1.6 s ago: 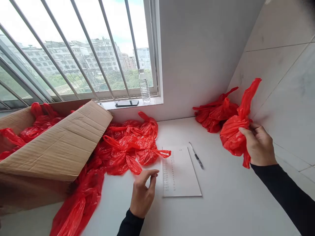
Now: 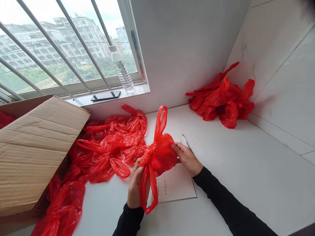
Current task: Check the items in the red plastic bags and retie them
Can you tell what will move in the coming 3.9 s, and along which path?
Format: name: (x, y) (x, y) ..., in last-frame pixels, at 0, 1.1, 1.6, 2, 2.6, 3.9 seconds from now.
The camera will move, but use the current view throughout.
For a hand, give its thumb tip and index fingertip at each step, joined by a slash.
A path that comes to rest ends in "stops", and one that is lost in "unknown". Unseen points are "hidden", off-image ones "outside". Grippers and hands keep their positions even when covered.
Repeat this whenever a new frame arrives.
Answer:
knotted red plastic bag: (159, 156) (160, 174) (160, 172) (161, 174) (163, 169) (159, 161)
left hand: (142, 164)/(145, 159) (156, 166)/(156, 162) (156, 166)/(158, 165) (156, 166)/(156, 161) (160, 169)/(159, 161) (159, 170)/(156, 158)
right hand: (173, 144)/(167, 144) (164, 157)/(159, 154) (164, 157)/(163, 155) (168, 152)/(162, 155) (167, 156)/(164, 154) (164, 160)/(162, 154)

